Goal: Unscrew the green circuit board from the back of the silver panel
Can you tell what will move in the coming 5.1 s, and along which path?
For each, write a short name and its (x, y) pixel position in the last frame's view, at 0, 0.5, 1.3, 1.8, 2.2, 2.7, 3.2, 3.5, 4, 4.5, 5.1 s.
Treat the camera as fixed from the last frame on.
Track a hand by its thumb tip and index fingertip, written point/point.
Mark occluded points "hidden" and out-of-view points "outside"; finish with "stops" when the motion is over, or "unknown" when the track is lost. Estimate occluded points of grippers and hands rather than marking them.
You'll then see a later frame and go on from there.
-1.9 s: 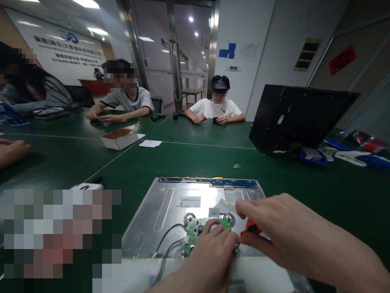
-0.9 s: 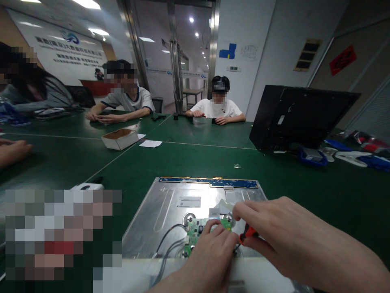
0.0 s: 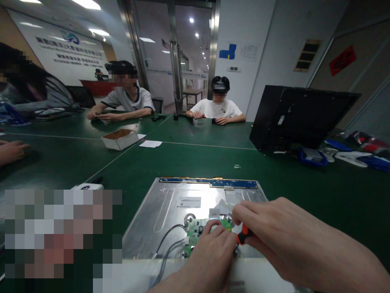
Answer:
orange and black screwdriver: (244, 234) (245, 236) (246, 241) (247, 239) (248, 235) (248, 238) (248, 234) (247, 232) (248, 237) (249, 235) (249, 230)
right hand: (254, 236)/(245, 239) (250, 236)/(242, 240) (251, 249)/(240, 247) (256, 251)/(240, 245) (254, 241)/(248, 241) (256, 253)/(244, 246) (244, 242)/(240, 239) (246, 240)/(240, 236) (249, 240)/(243, 240) (254, 239)/(246, 241) (246, 237)/(241, 232)

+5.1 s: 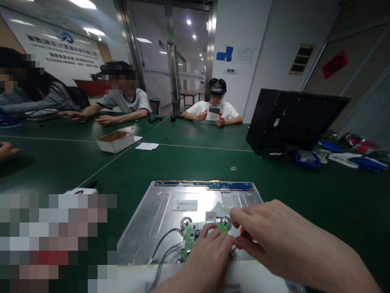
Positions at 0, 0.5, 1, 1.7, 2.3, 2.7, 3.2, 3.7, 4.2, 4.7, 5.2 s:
orange and black screwdriver: (244, 234) (241, 231) (244, 235) (243, 236) (244, 235) (242, 243) (242, 240) (243, 239) (245, 241) (245, 237) (246, 236)
left hand: (226, 273)/(234, 253) (225, 275)/(236, 252) (225, 277)/(234, 255) (224, 276)/(235, 253) (224, 273)/(235, 253) (227, 273)/(235, 250) (230, 268)/(235, 249) (231, 264)/(233, 251) (230, 265)/(234, 251) (225, 277)/(235, 252) (227, 266)/(236, 252)
right hand: (241, 241)/(236, 236) (240, 235)/(237, 234) (236, 238)/(234, 234) (238, 237)/(234, 233) (236, 236)/(236, 233) (246, 253)/(237, 249) (245, 247)/(232, 242) (242, 244)/(232, 240) (239, 244)/(234, 242) (237, 241)/(233, 236) (242, 239)/(239, 237)

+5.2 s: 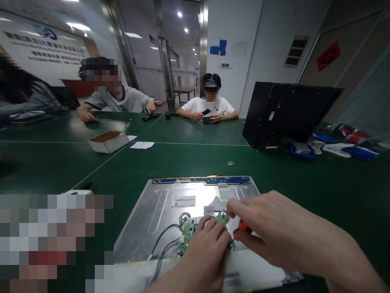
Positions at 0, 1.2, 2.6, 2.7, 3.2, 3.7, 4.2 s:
left hand: (226, 257)/(235, 244) (228, 249)/(232, 245) (228, 248)/(231, 245) (228, 252)/(232, 245) (228, 256)/(233, 247) stops

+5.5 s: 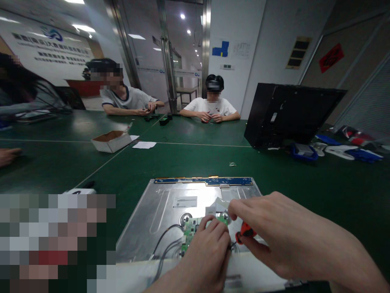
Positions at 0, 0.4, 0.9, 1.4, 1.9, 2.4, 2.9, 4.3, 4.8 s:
left hand: (231, 254)/(233, 249) (230, 249)/(232, 246) (230, 248)/(232, 246) (230, 248)/(233, 245) (230, 251)/(234, 245) (231, 250)/(232, 247) (230, 247)/(232, 244) (230, 247)/(232, 240) (232, 246)/(231, 241)

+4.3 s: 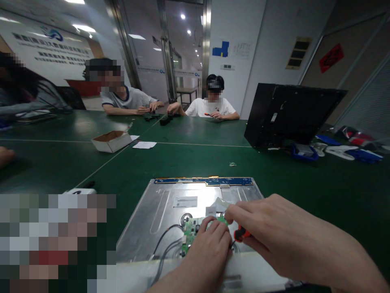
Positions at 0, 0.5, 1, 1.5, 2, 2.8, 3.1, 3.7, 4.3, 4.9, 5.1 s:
orange and black screwdriver: (242, 233) (243, 233) (243, 235) (241, 235) (242, 238) (244, 233) (249, 230) (271, 201) (266, 249) (269, 212) (281, 208)
silver panel with green circuit board: (202, 222) (202, 222) (202, 222) (202, 222) (202, 222) (202, 222) (202, 222) (202, 222) (203, 229) (246, 224) (262, 221)
left hand: (231, 247)/(232, 240) (232, 247)/(231, 241) (233, 248)/(233, 241) (233, 246)/(232, 240) (232, 250)/(232, 240) (233, 248)/(234, 239) (230, 249)/(232, 248) (216, 227)/(218, 215) (135, 271)/(143, 237) (185, 287)/(194, 238) (211, 290)/(215, 233)
right hand: (247, 237)/(235, 235) (247, 239)/(234, 232) (244, 244)/(232, 236) (243, 241)/(231, 237) (245, 240)/(233, 241) (244, 240)/(237, 234) (247, 235)/(245, 232) (263, 209)/(264, 205) (262, 250)/(257, 252) (263, 209)/(266, 215) (275, 205)/(276, 207)

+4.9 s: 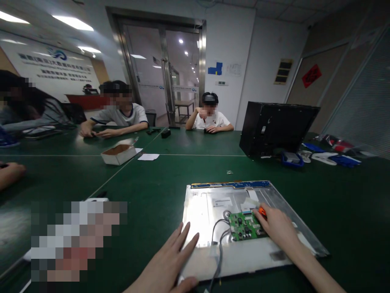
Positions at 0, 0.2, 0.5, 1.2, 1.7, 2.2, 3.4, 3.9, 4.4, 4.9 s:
orange and black screwdriver: (261, 212) (273, 209) (283, 207) (312, 222) (303, 209) (295, 198) (322, 210) (322, 211) (304, 201) (286, 224)
silver panel with green circuit board: (241, 221) (255, 219) (266, 215) (275, 212) (275, 213) (289, 209) (309, 204) (309, 204) (313, 203) (312, 203)
left hand: (192, 278)/(198, 236) (214, 280)/(217, 232) (232, 276)/(230, 228) (251, 266)/(242, 224) (252, 268)/(242, 225) (268, 271)/(259, 223) (298, 253)/(281, 213) (298, 251)/(273, 209) (295, 246)/(275, 211) (279, 238)/(270, 223)
right hand: (256, 209)/(259, 215) (267, 206)/(268, 209) (279, 206)/(277, 206) (306, 223)/(303, 223) unknown

